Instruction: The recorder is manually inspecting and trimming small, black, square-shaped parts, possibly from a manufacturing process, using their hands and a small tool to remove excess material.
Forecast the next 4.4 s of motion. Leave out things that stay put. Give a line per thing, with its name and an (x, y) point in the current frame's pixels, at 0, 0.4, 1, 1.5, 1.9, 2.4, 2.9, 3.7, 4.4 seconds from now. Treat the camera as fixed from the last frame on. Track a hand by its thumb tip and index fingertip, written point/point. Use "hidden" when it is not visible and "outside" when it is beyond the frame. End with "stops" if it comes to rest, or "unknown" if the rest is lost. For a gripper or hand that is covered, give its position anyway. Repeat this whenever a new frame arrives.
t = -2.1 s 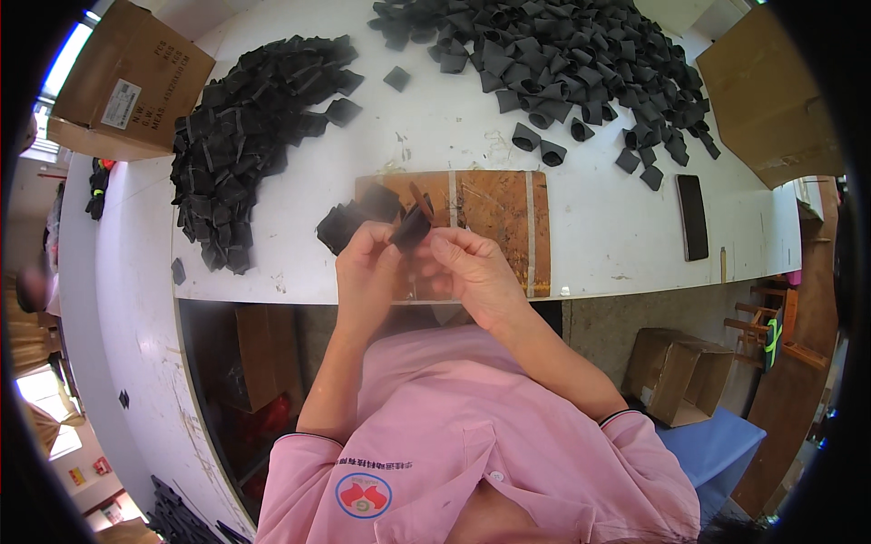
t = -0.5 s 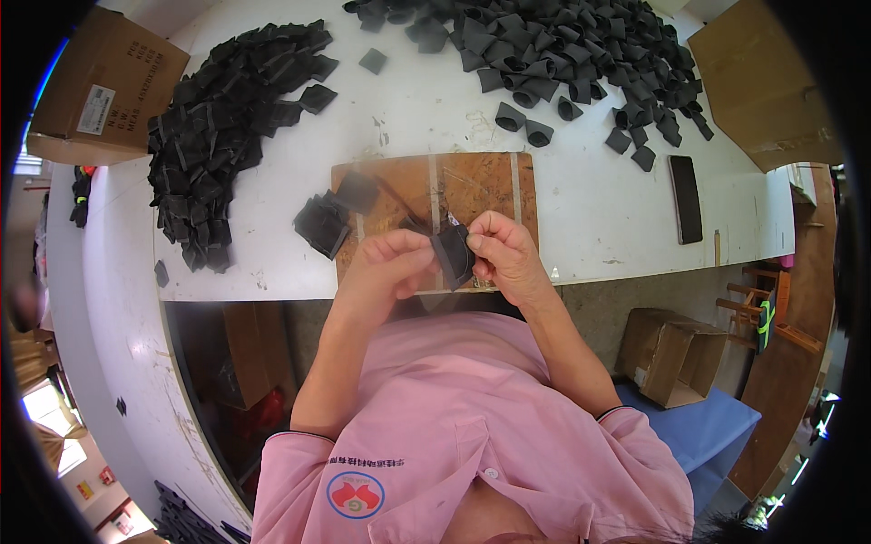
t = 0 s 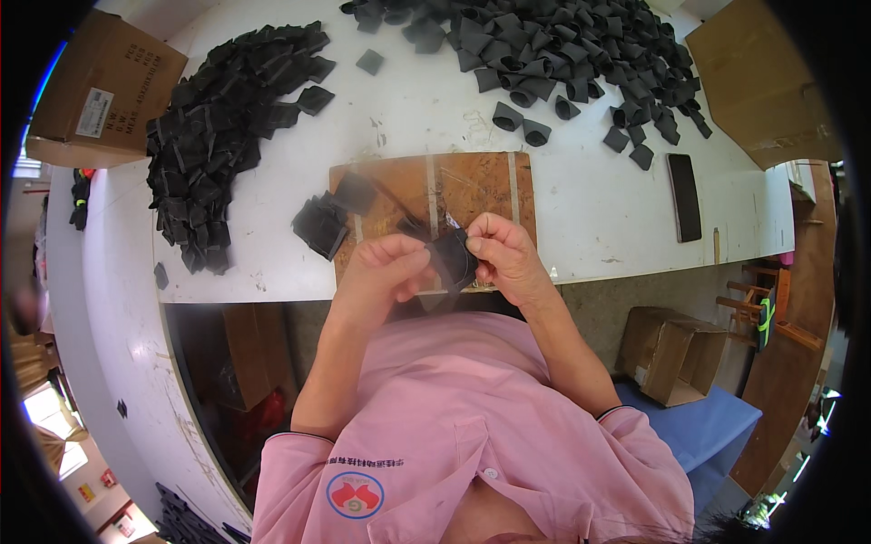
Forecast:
black fabric sleeve: (450, 257) (442, 249) (438, 248) (435, 247) (433, 247) (451, 314) (449, 296) (433, 279) (403, 216)
left hand: (423, 254)/(424, 254) (427, 250)/(427, 252) (428, 257)/(423, 254) (420, 247)/(415, 226) (371, 232)/(369, 226) (371, 279)/(379, 255) (362, 236)/(376, 216) (405, 267)/(416, 231) (368, 204)/(375, 179)
right hand: (470, 239)/(475, 246) (454, 245)/(461, 243) (448, 254)/(449, 244) (450, 238)/(449, 229) (409, 245)/(413, 252) (403, 269)/(414, 287) (420, 269)/(432, 277) (445, 256)/(448, 271) (398, 178)/(409, 203)

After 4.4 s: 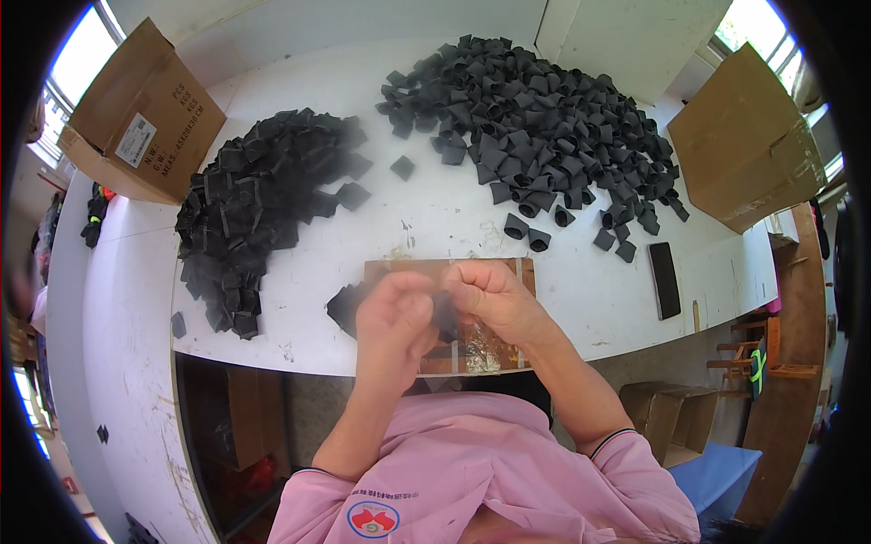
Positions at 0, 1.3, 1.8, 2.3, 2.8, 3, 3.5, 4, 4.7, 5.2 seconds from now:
black fabric sleeve: (444, 313) (419, 268) (511, 261) (586, 255) stops
black fabric sleeve: hidden hidden (451, 328) (463, 327) (464, 335) (460, 322) (448, 334) (436, 305) (416, 287) (426, 291)
left hand: (421, 303)/(425, 283) (415, 296)/(413, 281) (430, 328)/(431, 318) (445, 332)/(444, 331) (455, 343)/(454, 340) (446, 335)/(445, 331) (426, 332)/(430, 321) (409, 299)/(418, 276) (378, 284)/(386, 284) (427, 293)/(424, 271)
right hand: (445, 284)/(449, 303) (474, 273)/(477, 274) (453, 345)/(464, 324) (474, 348)/(484, 349) (467, 351)/(475, 339) (467, 343)/(470, 336) (472, 334)/(467, 338) (445, 279)/(447, 302) (450, 305)/(457, 282) (461, 309)/(463, 291)

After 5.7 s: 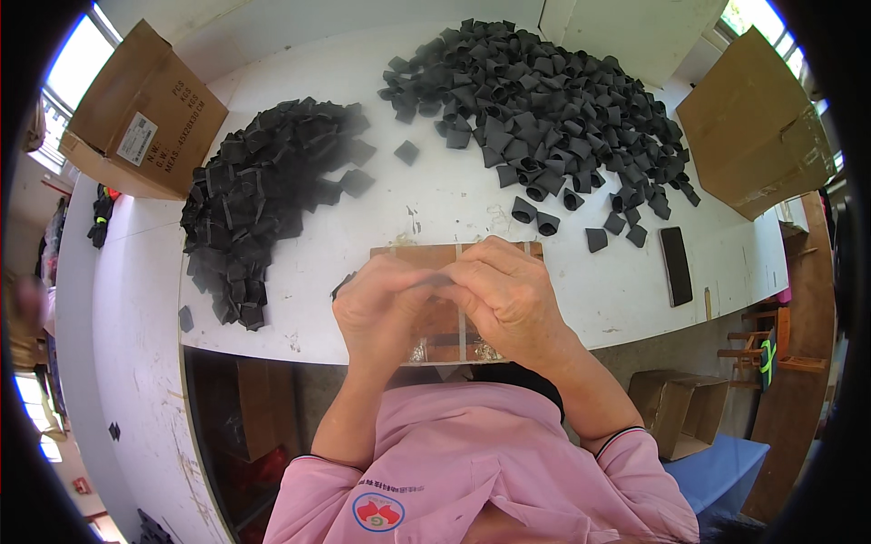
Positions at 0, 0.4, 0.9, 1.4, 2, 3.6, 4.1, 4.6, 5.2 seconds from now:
black fabric sleeve: (435, 280) (436, 278) (454, 217) (468, 171) stops
black fabric sleeve: hidden hidden (385, 270) (422, 312) (440, 308) (462, 307) (443, 311) (448, 282) (451, 274)
left hand: (430, 286)/(426, 277) (426, 280)/(424, 271) (381, 273)/(379, 258) (403, 303)/(407, 296) (409, 306)/(422, 295) (446, 316)/(444, 306) (411, 309)/(416, 288) (422, 272)/(412, 237) (435, 275)/(438, 259)
right hand: (444, 293)/(451, 280) (441, 285)/(463, 286) (479, 286)/(476, 281) (427, 321)/(432, 321) (455, 314)/(450, 321) (467, 312)/(469, 308) (458, 280)/(459, 305) (458, 265)/(465, 264) (447, 289)/(457, 274)

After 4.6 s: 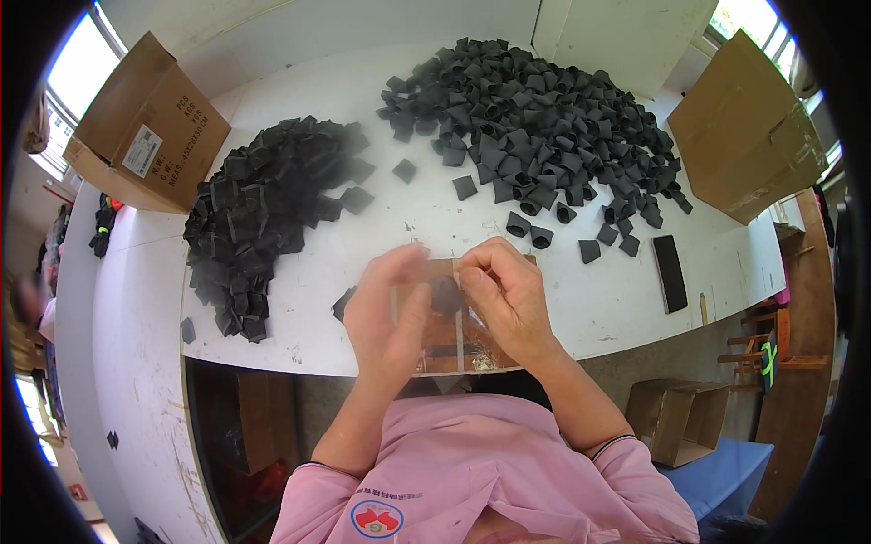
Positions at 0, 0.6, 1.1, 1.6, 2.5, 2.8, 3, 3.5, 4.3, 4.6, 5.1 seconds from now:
black fabric sleeve: (445, 294) (449, 286) (448, 283) (450, 288) (426, 293) (447, 288) (451, 283) (440, 286) hidden hidden hidden
black fabric sleeve: hidden hidden hidden hidden hidden hidden hidden hidden (364, 314) (362, 308) (420, 323)
left hand: (420, 284)/(411, 251) (433, 287)/(436, 272) (437, 289)/(442, 276) (437, 292)/(441, 275) (389, 293)/(401, 284) (432, 292)/(434, 275) (440, 292)/(441, 281) (429, 290)/(431, 278) (379, 336)/(365, 323) (376, 328)/(369, 324) (405, 335)/(407, 335)
right hand: (455, 278)/(462, 277) (444, 300)/(454, 286) (439, 299)/(446, 281) (441, 300)/(446, 283) (448, 301)/(450, 286) (450, 299)/(455, 283) (446, 302)/(450, 286) (448, 298)/(459, 295) (457, 347)/(453, 349) (446, 356)/(447, 355) (426, 351)/(431, 345)

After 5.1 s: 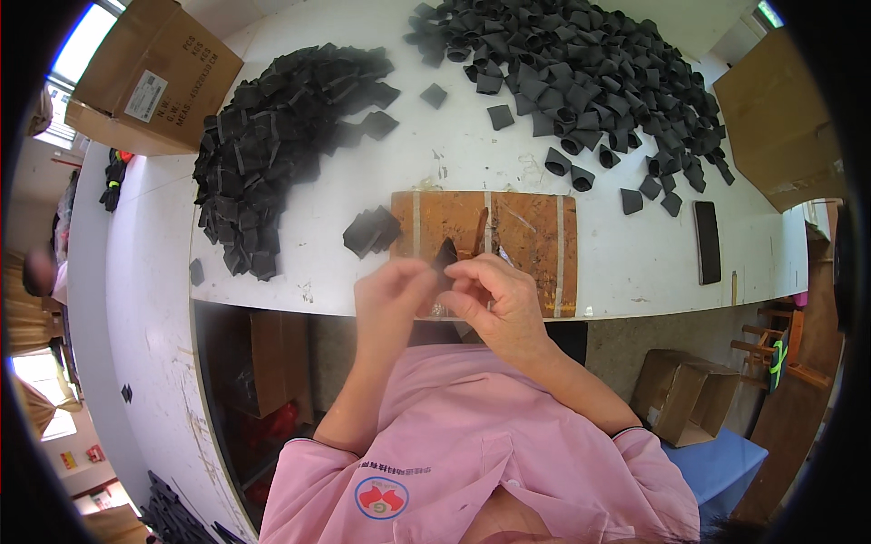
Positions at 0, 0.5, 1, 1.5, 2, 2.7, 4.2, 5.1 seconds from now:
black fabric sleeve: (445, 261) (467, 253) (476, 260) (463, 223) (490, 208) (464, 224) hidden hidden
left hand: (428, 274)/(430, 274) (445, 262)/(439, 247) (436, 252)/(430, 217) (439, 209)/(453, 184) (464, 218)/(467, 189) (447, 220)/(448, 202) (493, 288)/(490, 283) (345, 237)/(340, 234)
right hand: (450, 294)/(456, 287) (478, 262)/(479, 254) (493, 244)/(493, 270) (480, 200)/(479, 227) (489, 216)/(495, 207) (486, 238)/(496, 221) (505, 310)/(516, 294) (503, 290)/(500, 283)

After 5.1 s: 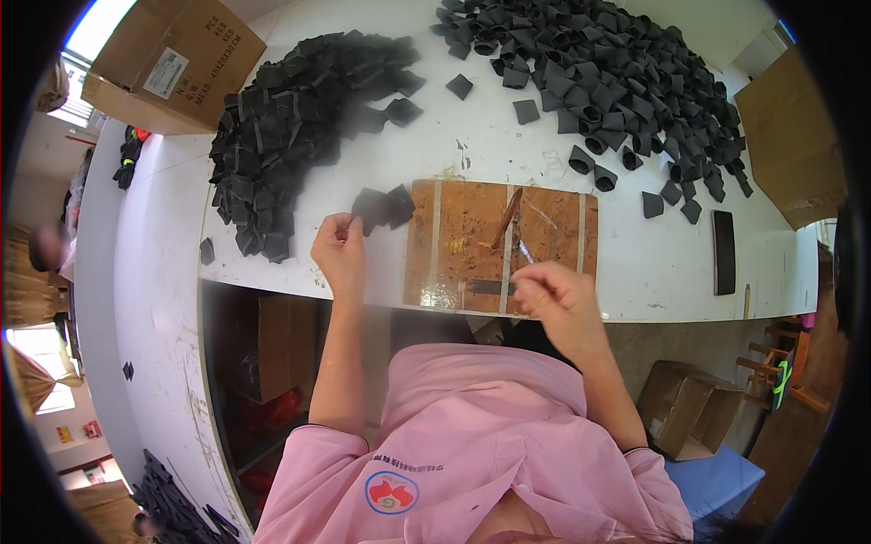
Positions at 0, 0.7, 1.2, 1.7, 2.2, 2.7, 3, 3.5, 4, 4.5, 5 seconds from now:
black fabric sleeve: (365, 218) (483, 254) (495, 262) (506, 263) (499, 274) (495, 210) (503, 217) (477, 198) (517, 182) hidden hidden
black fabric sleeve: hidden (395, 203) (395, 203) (395, 203) (395, 203) (395, 203) (395, 203) (396, 205) (397, 207) (398, 209) (504, 276)
left hand: (362, 223)/(357, 220) (468, 269)/(462, 260) (482, 276)/(481, 270) (490, 280)/(487, 277) (484, 268)/(483, 251) (461, 200)/(480, 181) (484, 197)/(475, 153) (434, 196)/(443, 191) (406, 191)/(407, 180) (376, 207)/(374, 211) (471, 270)/(472, 258)
right hand: (522, 284)/(519, 278) (497, 278)/(505, 287) (508, 298)/(515, 298) (503, 288)/(512, 278) (525, 268)/(517, 274) (513, 178)/(512, 212) (514, 209)/(528, 189) (505, 222)/(521, 204) (555, 191)/(553, 201) (497, 285)/(495, 282) (514, 258)/(498, 264)

